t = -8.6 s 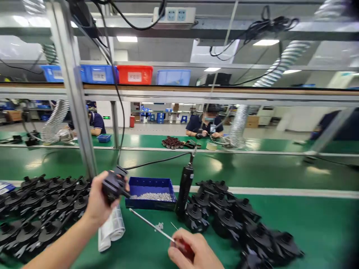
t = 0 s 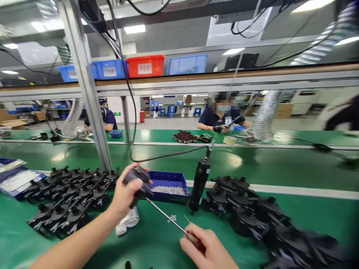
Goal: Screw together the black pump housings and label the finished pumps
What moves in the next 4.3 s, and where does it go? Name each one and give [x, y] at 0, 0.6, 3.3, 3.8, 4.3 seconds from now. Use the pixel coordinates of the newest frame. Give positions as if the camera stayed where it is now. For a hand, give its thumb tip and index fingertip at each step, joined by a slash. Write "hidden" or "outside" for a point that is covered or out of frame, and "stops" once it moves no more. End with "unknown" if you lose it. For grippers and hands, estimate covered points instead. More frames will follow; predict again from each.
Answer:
red-handled long screwdriver: [178, 226] [205, 200] [182, 220] [187, 224] [188, 226]
black pump housing: [138, 185] [155, 248] [146, 260] stops
black pump housing: [218, 202] hidden [144, 185] [149, 184] [148, 182]
left hand: [141, 179]/[137, 165] outside/[164, 230] [147, 177]/[144, 172] [151, 181]/[150, 171] [150, 176]/[148, 170]
right hand: [179, 237]/[193, 252] [218, 200]/[214, 184] [194, 236]/[188, 217] [195, 236]/[188, 230] [198, 237]/[191, 219]

